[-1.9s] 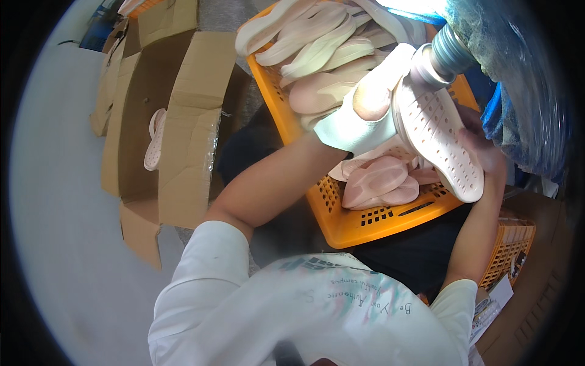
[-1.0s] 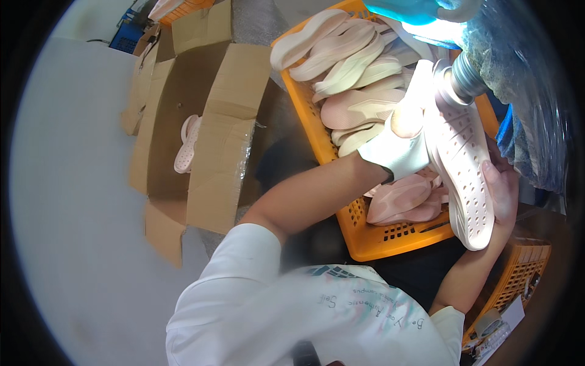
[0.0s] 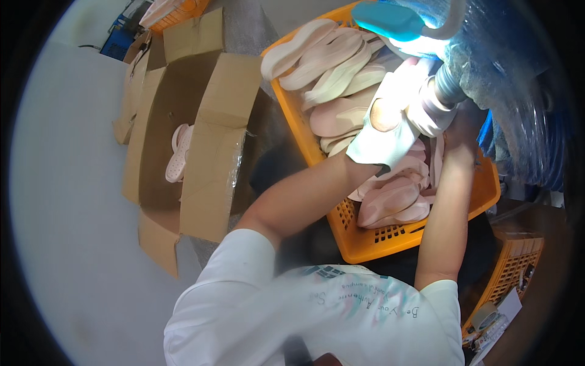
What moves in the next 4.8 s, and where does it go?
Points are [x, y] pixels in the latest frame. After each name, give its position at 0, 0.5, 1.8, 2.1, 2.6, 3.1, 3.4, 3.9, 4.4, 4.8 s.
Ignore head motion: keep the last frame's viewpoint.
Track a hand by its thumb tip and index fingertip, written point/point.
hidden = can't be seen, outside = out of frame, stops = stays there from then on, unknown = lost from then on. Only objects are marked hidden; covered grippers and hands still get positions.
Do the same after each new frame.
pale pink perforated shoe sole: [434, 112] [440, 160] [392, 76] [407, 137] [437, 145] [165, 119] [171, 155] hidden hidden hidden
pale pink perforated shoe sole: hidden hidden hidden hidden hidden [388, 181] [402, 176] [417, 139] [420, 117] [444, 155]
left hand: [396, 72]/[420, 68] [411, 93]/[429, 87] [369, 43]/[374, 48] [360, 87]/[371, 91] [404, 100]/[415, 103] [309, 53]/[331, 54] [409, 132]/[406, 138] [373, 63]/[400, 69] [348, 49]/[386, 50] [398, 79]/[434, 87]
right hand: [460, 85]/[453, 77] [443, 233]/[460, 204] [425, 128]/[428, 102] [425, 209]/[441, 171] [471, 225]/[465, 182] [414, 204]/[407, 170] [428, 182]/[427, 167] [456, 183]/[455, 166] [469, 152]/[465, 138] [463, 148]/[458, 122]

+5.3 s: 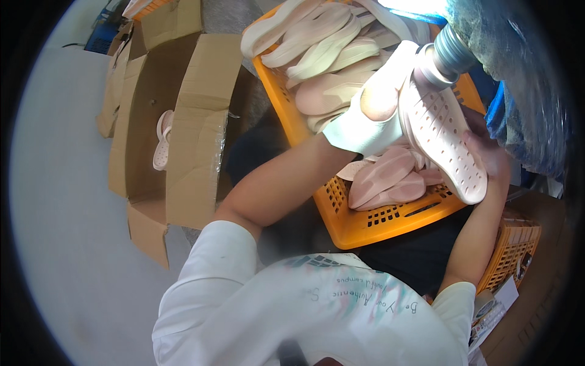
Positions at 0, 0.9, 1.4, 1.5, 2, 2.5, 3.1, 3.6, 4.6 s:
pale pink perforated shoe sole: [441, 133] [442, 133] [414, 114] [414, 98] [441, 87] [426, 141] [412, 60] [386, 47] hidden
pale pink perforated shoe sole: [381, 176] [381, 176] [381, 176] [381, 176] [381, 176] [381, 176] [381, 176] [381, 176] [396, 187]
left hand: [411, 80]/[435, 60] [405, 63]/[428, 56] [390, 69]/[408, 58] [389, 68]/[412, 60] [404, 62]/[414, 50] [406, 77]/[418, 80] [372, 10]/[380, 13] [357, 12]/[362, 16] [398, 111]/[401, 113]
right hand: [461, 132]/[459, 115] [472, 132]/[460, 115] [442, 82]/[436, 73] [442, 70]/[436, 60] [490, 101]/[488, 91] [421, 217]/[446, 182] [442, 109]/[439, 79] [421, 104]/[423, 78] [384, 263]/[402, 232]

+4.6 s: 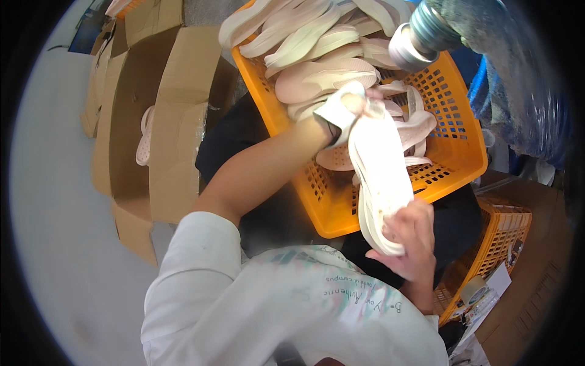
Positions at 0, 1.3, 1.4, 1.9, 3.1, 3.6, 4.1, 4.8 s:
pale pink perforated shoe sole: [379, 174] [430, 115] [431, 115] [428, 120] [408, 103] [415, 61] [419, 130] [395, 45]
left hand: [379, 97]/[383, 99] [373, 33]/[417, 42] [379, 37]/[427, 45] [385, 44]/[417, 49] [387, 51]/[407, 30] [380, 26]/[393, 17] [399, 54]/[409, 47] [367, 11]/[377, 7]
right hand: [369, 252]/[386, 220] [456, 109]/[456, 83] [459, 107]/[459, 80] [456, 116]/[454, 105] [430, 72]/[424, 59] [464, 61]/[456, 48] [415, 216]/[442, 183] [434, 101]/[423, 73]

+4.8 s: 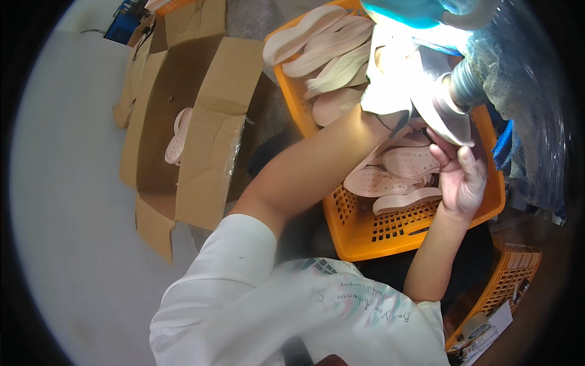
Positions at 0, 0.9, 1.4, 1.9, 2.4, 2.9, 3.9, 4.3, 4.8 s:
pale pink perforated shoe sole: [434, 91] [154, 112] [176, 146] stops
pale pink perforated shoe sole: [411, 162] [414, 160] [413, 157] [451, 153] [456, 158] [454, 160] [451, 167] [438, 140] [458, 115]
left hand: [410, 49]/[418, 45] [315, 31]/[336, 29] [411, 103]/[414, 89] [416, 87]/[425, 79] [432, 107]/[454, 87] [421, 93]/[439, 86] [421, 92]/[447, 94] [411, 91]/[436, 93] [418, 79]/[438, 80]
right hand: [463, 145]/[455, 115] [421, 169]/[414, 146] [425, 172]/[430, 138] [487, 181]/[484, 167] [481, 146]/[478, 122] [479, 159]/[475, 142] [476, 158]/[472, 143] [461, 109]/[454, 91] [497, 115]/[492, 98]

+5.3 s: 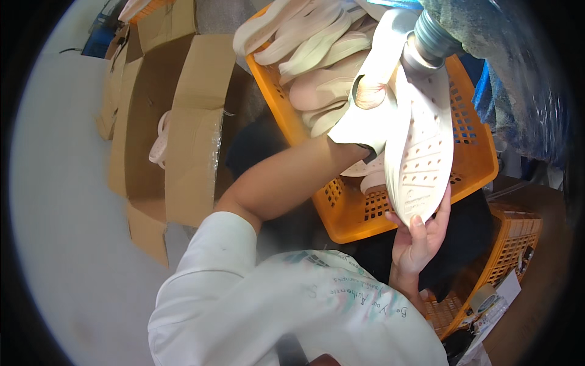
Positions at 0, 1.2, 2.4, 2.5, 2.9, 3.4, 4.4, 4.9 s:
pale pink perforated shoe sole: [420, 137] [307, 59] [157, 162] stops
pale pink perforated shoe sole: [364, 167] [364, 167] [438, 125] [435, 121] [426, 123] [436, 127] [433, 128] [411, 95]
left hand: [402, 67]/[418, 65] [301, 12]/[317, 13] [392, 62]/[411, 58] [382, 60]/[398, 50] [380, 60]/[407, 53] [402, 59]/[418, 38] [401, 60]/[427, 56] [374, 53]/[397, 48]
right hand: [417, 217]/[441, 178] [380, 143]/[379, 112] [473, 164]/[466, 140] [468, 151]/[460, 130] [448, 127]/[441, 108] [454, 127]/[454, 107] [458, 126]/[449, 108] [440, 64]/[429, 47]

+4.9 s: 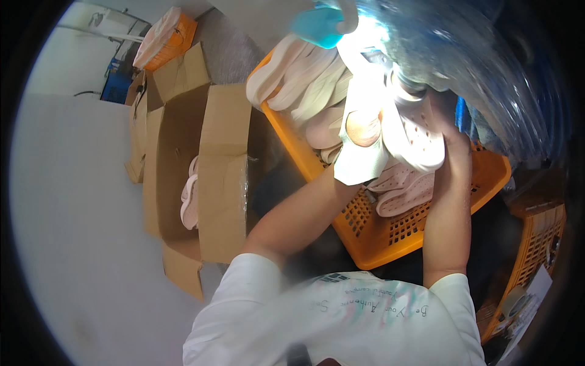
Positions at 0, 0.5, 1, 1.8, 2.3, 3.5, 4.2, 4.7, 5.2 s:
pale pink perforated shoe sole: [409, 124] [432, 100] [426, 160] [372, 78] [324, 105] hidden hidden hidden hidden
pale pink perforated shoe sole: hidden hidden hidden [385, 175] [390, 181] [385, 128] [402, 141] [436, 145] [448, 151]
left hand: [369, 91]/[390, 79] [381, 83]/[400, 72] [385, 94]/[405, 83] [338, 45]/[349, 37] [258, 66]/[276, 52] [363, 99]/[388, 95] [324, 69]/[371, 62] [379, 89]/[412, 78] [378, 79]/[415, 75]
right hand: [435, 82]/[423, 66] [486, 97]/[478, 84] [430, 233]/[455, 186] [419, 117]/[413, 87] [403, 179]/[394, 155] [412, 152]/[413, 129] [448, 138]/[431, 113] [470, 114]/[463, 95] [484, 130]/[479, 116]

